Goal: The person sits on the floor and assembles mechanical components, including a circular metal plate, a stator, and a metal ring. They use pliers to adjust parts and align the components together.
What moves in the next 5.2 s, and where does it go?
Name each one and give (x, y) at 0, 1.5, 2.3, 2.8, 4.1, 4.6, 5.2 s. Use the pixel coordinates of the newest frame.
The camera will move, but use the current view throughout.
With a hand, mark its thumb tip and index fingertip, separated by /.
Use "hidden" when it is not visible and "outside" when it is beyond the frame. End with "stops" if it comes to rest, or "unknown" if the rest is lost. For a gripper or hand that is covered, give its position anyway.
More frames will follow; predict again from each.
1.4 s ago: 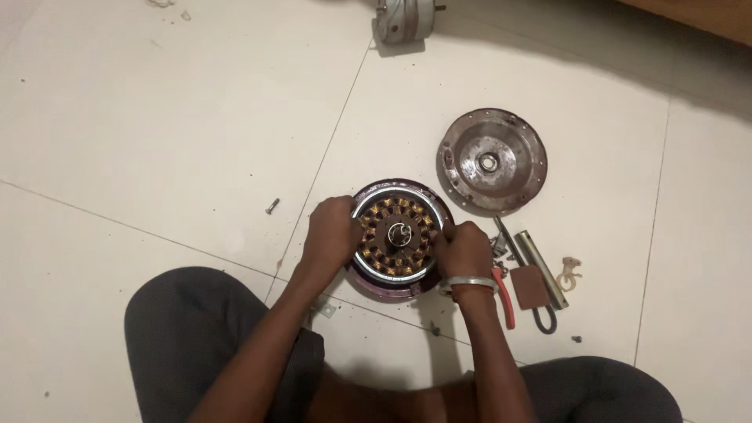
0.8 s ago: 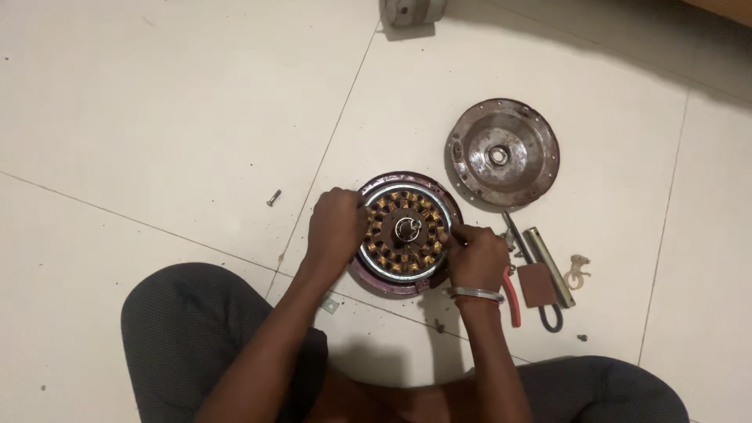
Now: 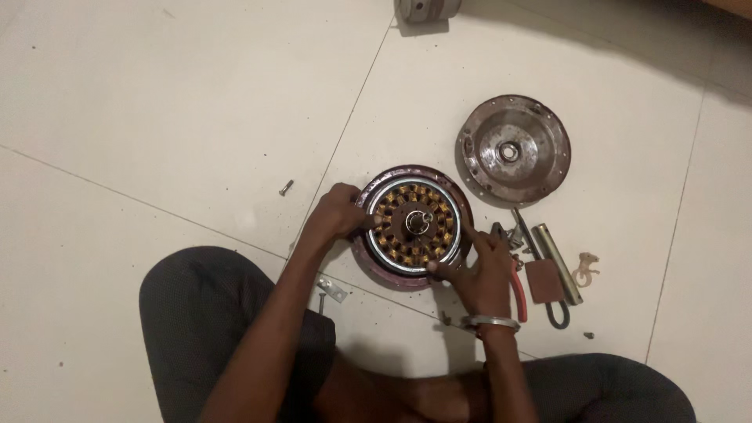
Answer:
red-handled pliers: (511, 270) (511, 270) (503, 272) (505, 208) (449, 214) (463, 263) (467, 268)
left hand: (378, 222)/(361, 213) (373, 209)/(361, 206) (389, 189)/(365, 198) (413, 180)/(377, 195) (404, 167)/(381, 188) (391, 193)/(371, 191) (384, 193)/(366, 195)
right hand: (426, 266)/(464, 218) (465, 257)/(493, 240) (480, 294)/(510, 297) (489, 238)/(509, 224) (452, 237)/(469, 185) (462, 285)/(482, 239) (458, 283)/(486, 237)

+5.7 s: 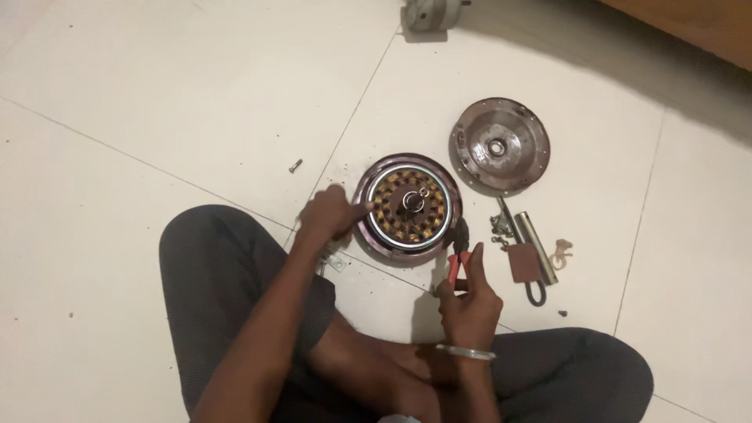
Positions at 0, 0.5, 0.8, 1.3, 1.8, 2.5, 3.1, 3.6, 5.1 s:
red-handled pliers: (459, 256) (459, 246) (449, 251) (438, 263) (495, 243) (470, 240) stops
left hand: (374, 205)/(342, 210) (374, 198)/(352, 210) (373, 207)/(346, 216) (369, 193)/(341, 201) (373, 191)/(354, 197) (382, 191)/(361, 192) (383, 195)/(365, 195) (381, 197)/(362, 196) (378, 198)/(361, 200)
right hand: (446, 284)/(479, 246) (444, 268)/(481, 234) (438, 270)/(467, 236) (428, 289)/(456, 248) (476, 264)/(503, 249) (415, 209)/(424, 194) (420, 206)/(419, 189) (417, 221)/(413, 187) (408, 203)/(420, 198)

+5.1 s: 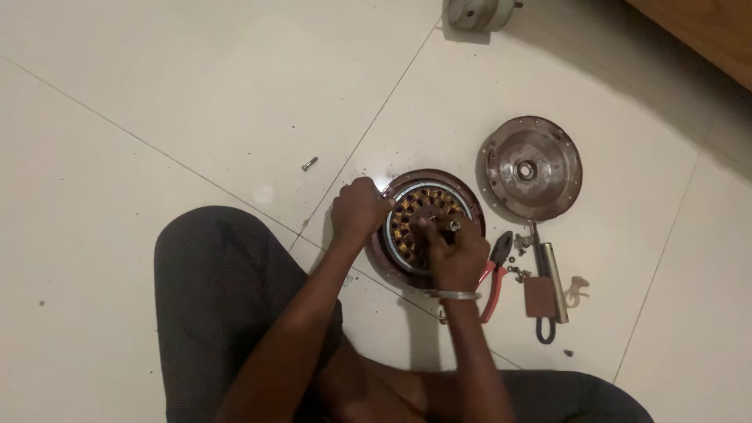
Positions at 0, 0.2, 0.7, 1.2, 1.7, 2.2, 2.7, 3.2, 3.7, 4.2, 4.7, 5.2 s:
dark screwdriver rod with loop handle: (542, 275) (542, 275) (542, 275) (542, 275) (542, 275) (537, 278) (578, 315) (477, 351) (473, 340) (481, 340) (483, 348) (535, 355)
brown sandpaper square: (539, 297) (539, 297) (539, 297) (541, 296) (542, 295) (509, 306) stops
left hand: (391, 205)/(373, 204) (391, 201)/(372, 201) (395, 188)/(380, 192) (396, 185)/(379, 190) (407, 186)/(377, 189) (408, 185)/(380, 187) (407, 183)/(380, 189) (410, 181)/(385, 183) (412, 181)/(387, 182) (396, 170)/(386, 188) (395, 168)/(390, 186) (401, 177)/(385, 172)
right hand: (427, 220)/(440, 216) (424, 223)/(433, 215) (446, 240)/(424, 236) (504, 249)/(517, 222) (465, 269)/(495, 274) (519, 317)/(574, 320) (558, 327)/(550, 328) (472, 382)/(483, 378) (452, 340)/(456, 323) (459, 339)/(461, 325) (460, 359)/(463, 326) (505, 353)/(505, 334)

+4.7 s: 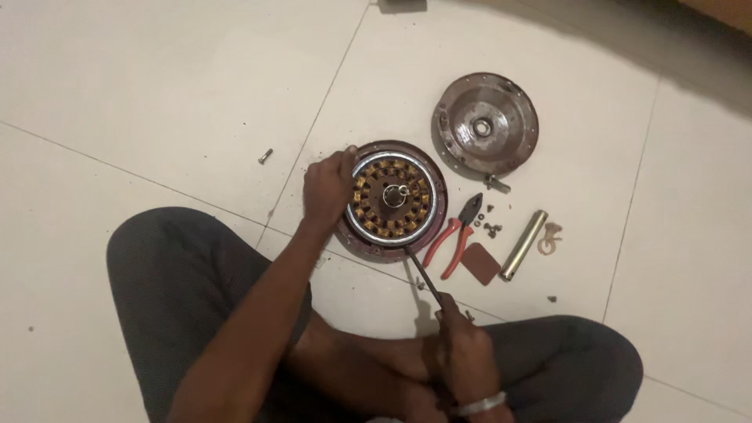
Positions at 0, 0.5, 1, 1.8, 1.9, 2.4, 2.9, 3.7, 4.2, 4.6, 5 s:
silver metal rotor ring: (391, 197) (391, 197) (389, 198) (390, 203) (389, 201) (379, 198) (370, 203) (402, 184) (398, 193) (395, 196) (392, 201)
dark screwdriver rod with loop handle: (442, 302) (492, 298) (495, 224) (491, 214) stops
left hand: (351, 148)/(353, 168) (358, 155)/(343, 154) (360, 169)/(360, 155) (363, 161)/(355, 168) (363, 162)/(352, 169) (341, 152)/(343, 155) (304, 197)/(306, 143) (370, 156)/(375, 135) (367, 164)/(372, 152) (367, 167)/(373, 156) (360, 176)/(371, 162)
right hand: (445, 325)/(443, 293) (486, 311)/(486, 293) (462, 242)/(483, 238) (423, 225)/(435, 231) (424, 223)/(435, 227) (409, 230)/(429, 222) (418, 258)/(439, 230) (447, 207)/(451, 194) (442, 212)/(450, 195) (434, 218)/(433, 204) (428, 221)/(423, 217)

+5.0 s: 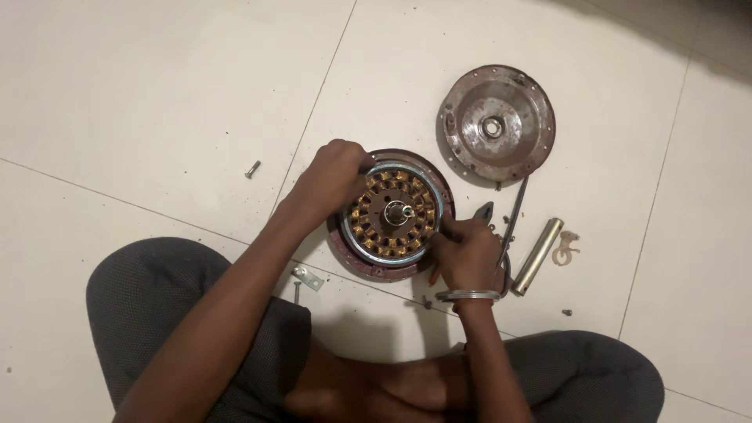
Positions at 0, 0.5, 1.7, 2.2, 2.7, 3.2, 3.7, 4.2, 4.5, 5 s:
left hand: (358, 182)/(370, 166) (356, 179)/(372, 164) (354, 163)/(350, 161) (362, 161)/(350, 154) (362, 159)/(352, 152) (360, 160)/(350, 151) (356, 163)/(349, 158) (331, 201)/(311, 176) (332, 198)/(317, 186) (327, 205)/(326, 203)
right hand: (433, 233)/(428, 228) (439, 232)/(438, 223) (396, 196)/(419, 207) (407, 212)/(414, 189) (410, 213)/(425, 203) (424, 211)/(413, 194) (432, 167)/(458, 218) (405, 216)/(420, 167) (406, 204)/(410, 175) (391, 202)/(397, 178)

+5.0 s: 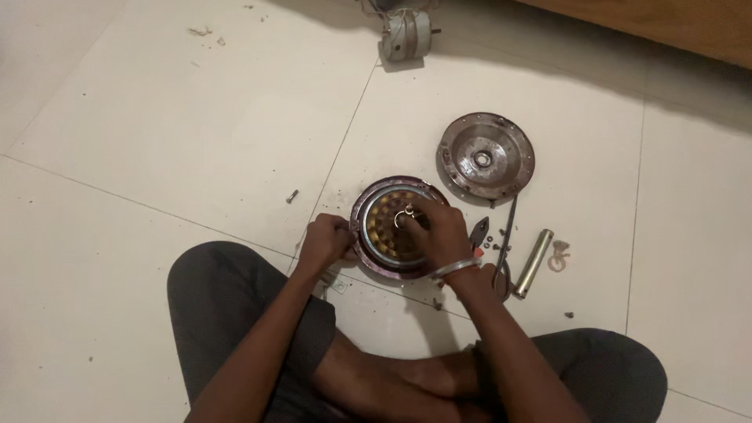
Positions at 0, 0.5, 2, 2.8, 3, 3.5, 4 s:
left hand: (351, 234)/(351, 233) (350, 234)/(352, 233) (363, 239)/(348, 255) (362, 238)/(348, 255) (360, 239)/(342, 255) (363, 238)/(349, 255) (366, 231)/(349, 243)
right hand: (403, 220)/(407, 201) (404, 225)/(410, 211) (388, 286)/(406, 258) (373, 291)/(393, 253) (358, 290)/(376, 255) (384, 285)/(405, 255) (390, 286)/(423, 256)

